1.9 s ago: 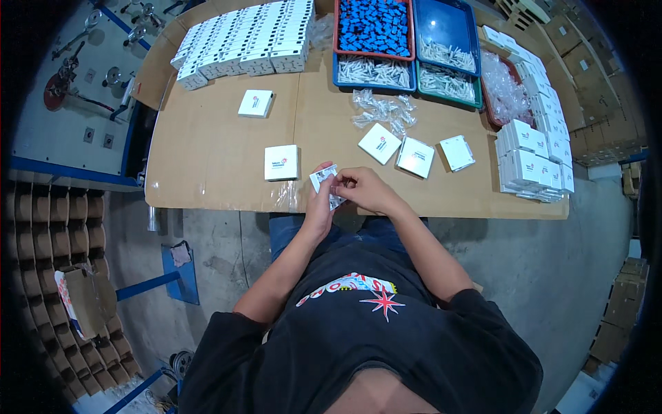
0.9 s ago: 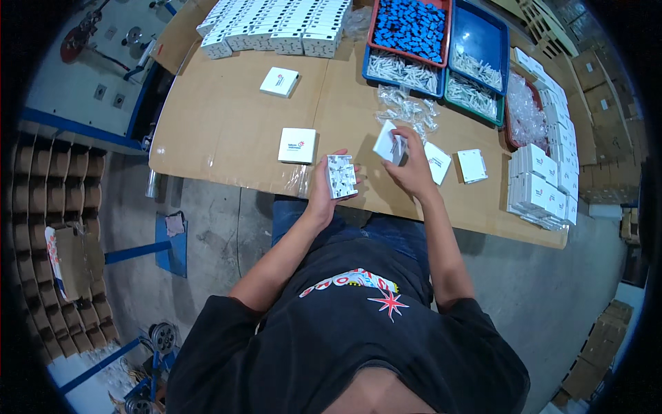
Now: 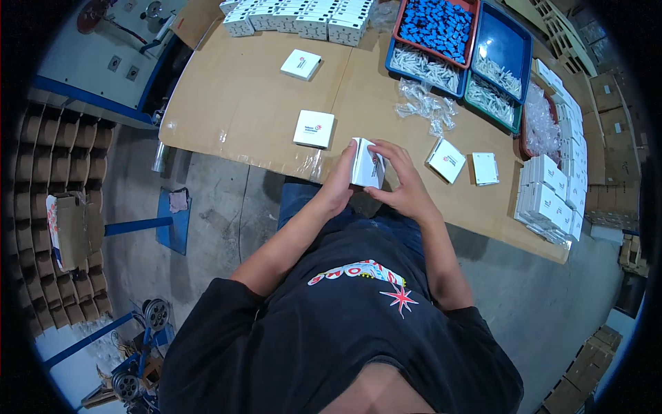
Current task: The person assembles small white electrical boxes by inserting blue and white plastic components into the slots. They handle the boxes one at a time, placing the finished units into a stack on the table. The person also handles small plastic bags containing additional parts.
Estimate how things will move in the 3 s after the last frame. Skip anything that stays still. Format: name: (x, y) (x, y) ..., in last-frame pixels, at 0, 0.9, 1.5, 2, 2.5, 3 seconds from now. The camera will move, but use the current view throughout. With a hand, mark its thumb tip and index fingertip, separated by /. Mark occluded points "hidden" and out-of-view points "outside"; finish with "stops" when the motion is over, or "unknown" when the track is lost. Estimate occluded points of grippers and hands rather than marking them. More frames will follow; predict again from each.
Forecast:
white electrical box base: (359, 164) (410, 154) (435, 153) (446, 153) stops
white box lid with logo: (368, 164) (411, 151) (435, 151) (447, 151) stops
white electrical box base: (314, 131) (316, 130) (341, 136) (382, 152) (365, 164) (365, 165)
white box lid with logo: (313, 128) (315, 126) (344, 131) (386, 151) (369, 163) (372, 163)
left hand: (352, 140)/(373, 147) (328, 143)/(297, 119) (349, 158)/(323, 120) (375, 191)/(378, 152) (357, 142)/(382, 153) (354, 147)/(376, 151)
right hand: (371, 191)/(372, 149) (408, 171)/(415, 143) (416, 155)/(434, 138) (386, 139)/(385, 136) (360, 174)/(369, 144) (370, 170)/(378, 140)

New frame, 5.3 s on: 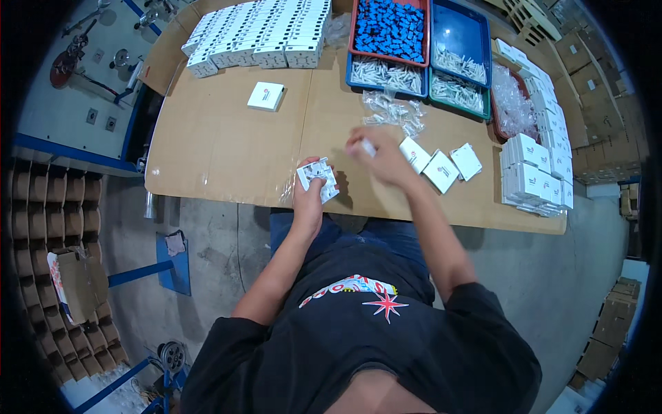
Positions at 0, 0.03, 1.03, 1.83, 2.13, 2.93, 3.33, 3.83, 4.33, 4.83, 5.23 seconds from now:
white electrical box base: (319, 180) (319, 181) (333, 187) (339, 189) (350, 179) hidden hidden (402, 196) stops
white box lid with logo: (368, 148) (360, 159) (387, 144) (344, 188) (352, 177) hidden hidden (402, 194) stops
white electrical box base: (267, 98) (267, 98) (267, 98) (267, 98) (267, 98) (349, 155) (350, 173) (338, 184) (341, 187) stops
white box lid with logo: (266, 95) (266, 95) (266, 95) (266, 95) (266, 95) (353, 153) (354, 171) (343, 182) (346, 185) (384, 161) (376, 169)
left hand: (321, 181)/(317, 158) (322, 181)/(318, 159) (320, 170)/(339, 165) (324, 168)/(340, 174) (296, 145)/(282, 138) (347, 181)/(336, 139) (336, 179)/(334, 158) (323, 163)/(346, 164) (326, 165)/(348, 165) (319, 165)/(351, 158) (349, 189)/(349, 160)
right hand: (360, 139)/(361, 130) (350, 158)/(351, 150) (373, 152)/(381, 134) (336, 207)/(335, 166) (344, 198)/(347, 158) (345, 168)/(356, 142) (342, 182)/(342, 153) (330, 196)/(332, 162) (335, 197)/(335, 163) (386, 149)/(373, 139) (352, 169)/(361, 164)

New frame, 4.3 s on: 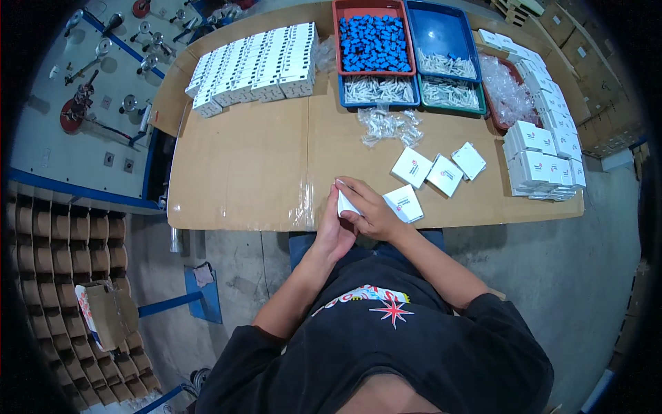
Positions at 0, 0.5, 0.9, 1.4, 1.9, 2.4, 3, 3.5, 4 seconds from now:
white electrical box base: (344, 205) (347, 202) (347, 202) (342, 199) (330, 196) (291, 189) (322, 198) (316, 198) (337, 200)
white box lid with logo: (349, 203) (381, 175) (377, 184) (362, 190) (350, 187) (399, 172) (360, 161) (373, 168) (351, 197)
small blue plastic component: hidden (360, 186) (359, 182) (352, 182) (339, 177) (383, 162) hidden hidden hidden
left hand: (332, 186)/(353, 183) (324, 188)/(353, 176) (355, 206)/(352, 179) (352, 204)/(348, 180) (342, 200)/(333, 180) (302, 193)/(281, 174) (326, 195)/(319, 178) (306, 188)/(313, 179) (323, 185)/(349, 186)
right hand: (342, 215)/(339, 184) (384, 163)/(371, 155) (355, 187)/(365, 181) (351, 189)/(352, 175) (338, 189)/(336, 173) (377, 178)/(379, 168) (349, 166)/(351, 156) (363, 170)/(366, 157) (347, 213)/(343, 174)

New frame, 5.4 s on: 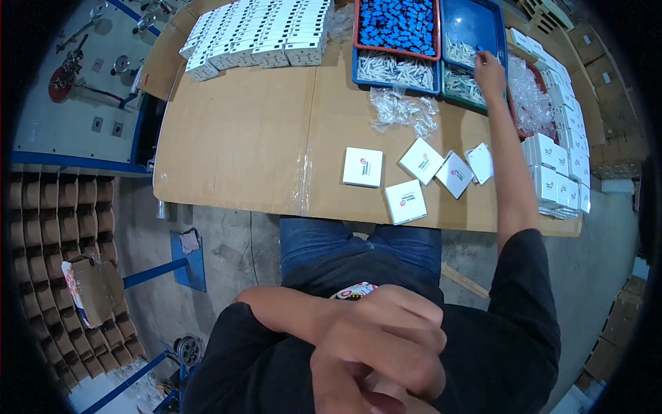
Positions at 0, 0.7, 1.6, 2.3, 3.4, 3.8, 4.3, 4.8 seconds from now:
white electrical box base: (479, 165) (479, 165) (477, 164) (486, 156) (352, 179) (357, 185) (365, 203) (355, 205)
white box lid with logo: (480, 162) (480, 162) (479, 162) (502, 153) (403, 166) (404, 172) (373, 191) (366, 207)
left hand: (387, 408)/outside (413, 232)/(393, 227) (388, 227)/(380, 223) (396, 220)/(397, 202) (313, 152)/(361, 149) (325, 151)/(369, 153) (347, 156)/(386, 163) (345, 157)/(384, 166)
right hand: (474, 55)/(475, 53) (479, 41)/(485, 37) (475, 173)/(483, 144) (491, 152)/(499, 139) (432, 160)/(410, 153) (428, 161)/(404, 153) (398, 200)/(382, 179) (376, 234)/(373, 197)

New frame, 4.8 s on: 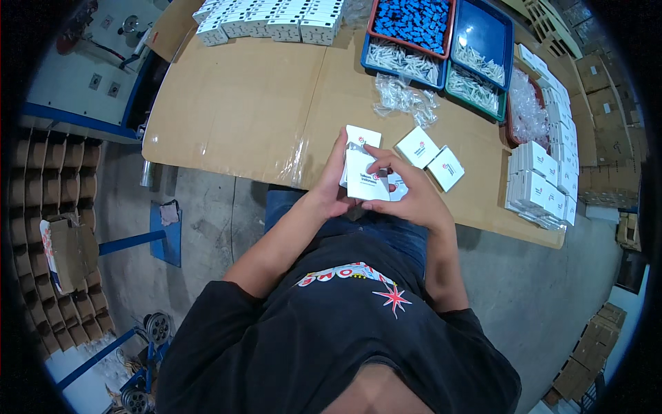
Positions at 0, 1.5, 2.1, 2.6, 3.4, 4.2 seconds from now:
white electrical box base: (355, 174) (367, 170) (392, 168) (386, 168) (382, 164) (364, 176)
white box lid with logo: (367, 175) (369, 167) (394, 173) (388, 173) (380, 171) (366, 174)
left hand: (347, 131)/(383, 146) (361, 145)/(378, 147) (391, 183)/(396, 153) (389, 177)/(391, 155) (374, 173)/(373, 148) (362, 168)/(362, 153)
right hand: (371, 209)/(371, 171) (371, 197)/(370, 157) (434, 136)/(407, 145) (429, 128)/(403, 148) (386, 179)/(393, 153) (371, 195)/(381, 149)

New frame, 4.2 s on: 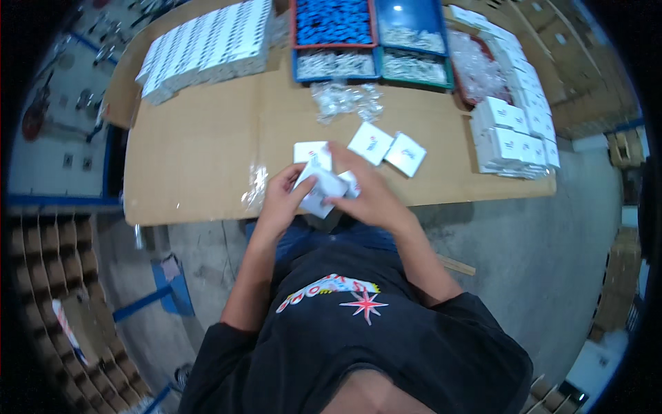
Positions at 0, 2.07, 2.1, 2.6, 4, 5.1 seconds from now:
white electrical box base: (403, 156) (403, 156) (403, 156) (367, 190) (337, 185) (370, 178)
white box lid with logo: (405, 154) (405, 154) (405, 154) (372, 186) (343, 181) (370, 182)
left hand: (316, 182)/(314, 167) (351, 203)/(354, 191) (350, 203)/(353, 191) (356, 165)/(380, 177) (328, 162)/(359, 164) (369, 193)/(367, 172)
right hand: (330, 205)/(326, 158) (403, 168)/(414, 139) (399, 169)/(409, 140) (378, 206)/(378, 166) (349, 203)/(353, 164) (410, 138)/(389, 154)

